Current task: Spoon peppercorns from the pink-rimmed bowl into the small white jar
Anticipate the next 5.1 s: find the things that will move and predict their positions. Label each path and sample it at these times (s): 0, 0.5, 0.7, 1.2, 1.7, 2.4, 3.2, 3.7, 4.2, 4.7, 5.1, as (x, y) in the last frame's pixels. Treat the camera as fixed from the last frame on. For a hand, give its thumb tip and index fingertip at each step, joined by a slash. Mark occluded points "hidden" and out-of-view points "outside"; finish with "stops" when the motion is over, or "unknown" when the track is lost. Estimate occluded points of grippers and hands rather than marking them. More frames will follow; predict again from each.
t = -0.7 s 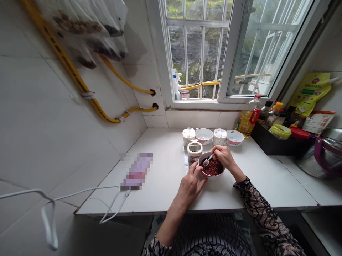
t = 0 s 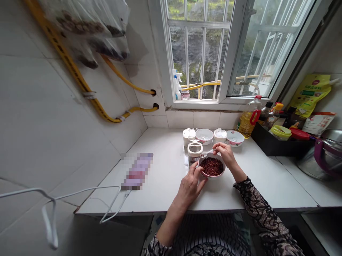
small white plastic spoon: (209, 151) (204, 149) (208, 157) (208, 160) (209, 158) (203, 146) (209, 163) (210, 159) (211, 160) (212, 159) (209, 155)
right hand: (216, 148)/(213, 149) (214, 147)/(209, 147) (214, 151)/(210, 155) (214, 154)/(210, 155) (216, 151)/(212, 153) (211, 146)/(207, 147) (211, 155)/(210, 160) (216, 152)/(213, 154) (216, 152)/(213, 156) (217, 151)/(214, 155) (217, 149)/(214, 150)

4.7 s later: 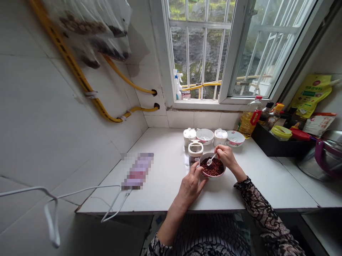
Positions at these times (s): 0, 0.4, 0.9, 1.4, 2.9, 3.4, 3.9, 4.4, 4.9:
small white plastic spoon: (212, 159) (210, 155) (202, 149) (208, 163) (206, 147) (207, 149) (208, 161) stops
right hand: (218, 151)/(215, 155) (217, 149)/(214, 150) (208, 146)/(204, 148) (212, 155)/(210, 159) (214, 144)/(211, 145) (216, 146)/(212, 148) (214, 155)/(210, 157) (216, 152)/(212, 155) (216, 152)/(213, 155)

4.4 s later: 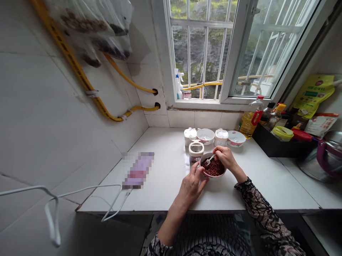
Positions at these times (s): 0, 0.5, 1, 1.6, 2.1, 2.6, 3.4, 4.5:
small white plastic spoon: (210, 159) (211, 159) (210, 158) (202, 148) (207, 163) (209, 159) (210, 160) (207, 147)
right hand: (217, 152)/(213, 155) (217, 152)/(213, 155) (217, 151)/(214, 152) (209, 147)/(205, 149) (212, 155)/(209, 159) (217, 152)/(213, 153) (216, 153)/(213, 155) (215, 144)/(212, 145)

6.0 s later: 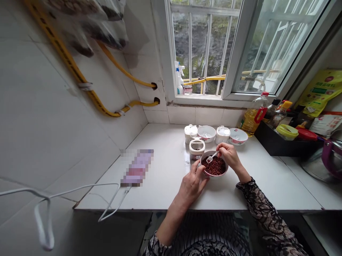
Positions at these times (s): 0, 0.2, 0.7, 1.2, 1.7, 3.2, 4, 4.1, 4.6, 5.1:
small white plastic spoon: (212, 156) (212, 157) (211, 158) (212, 157) (206, 143) (211, 157) (210, 146) (212, 150) (211, 157) (208, 161)
right hand: (220, 150)/(216, 151) (219, 151)/(216, 153) (217, 152)/(214, 155) (219, 149)/(217, 153) (216, 143)/(211, 142) (218, 149)/(216, 153) (221, 147)/(215, 146) (221, 148)/(216, 149) (219, 150)/(216, 153) (214, 155)/(212, 159)

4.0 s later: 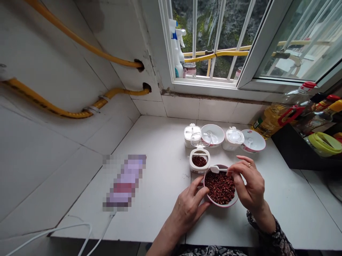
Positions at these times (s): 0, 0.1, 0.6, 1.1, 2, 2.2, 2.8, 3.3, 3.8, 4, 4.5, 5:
small white plastic spoon: (220, 170) (222, 173) (218, 177) (214, 184) (209, 162) (211, 163) (218, 179) (219, 177) (205, 160) (214, 165) (216, 177) (218, 176)
right hand: (234, 172)/(228, 172) (234, 172)/(228, 174) (230, 168)/(226, 172) (223, 174)/(219, 181) (223, 170)/(215, 169) (227, 173)/(218, 171) (229, 170)/(224, 175) (230, 169)/(226, 174) (219, 170)/(210, 168) (229, 170)/(221, 171) (227, 170)/(222, 175) (230, 165)/(227, 170)

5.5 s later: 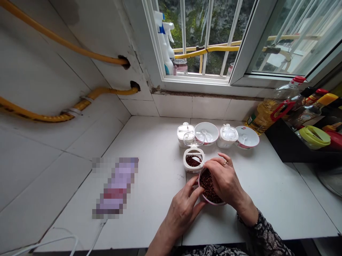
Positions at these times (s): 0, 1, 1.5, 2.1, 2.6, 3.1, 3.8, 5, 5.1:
small white plastic spoon: (199, 161) (211, 178) (213, 177) (210, 158) (214, 172) (212, 175) (212, 178) (209, 158) (203, 160)
right hand: (212, 173)/(203, 169) (220, 171)/(216, 176) (224, 167)/(220, 172) (224, 159)/(218, 158) (222, 169)/(217, 174) (224, 165)/(219, 171) (223, 168)/(219, 174) (223, 160)/(217, 156) (215, 165)/(208, 162)

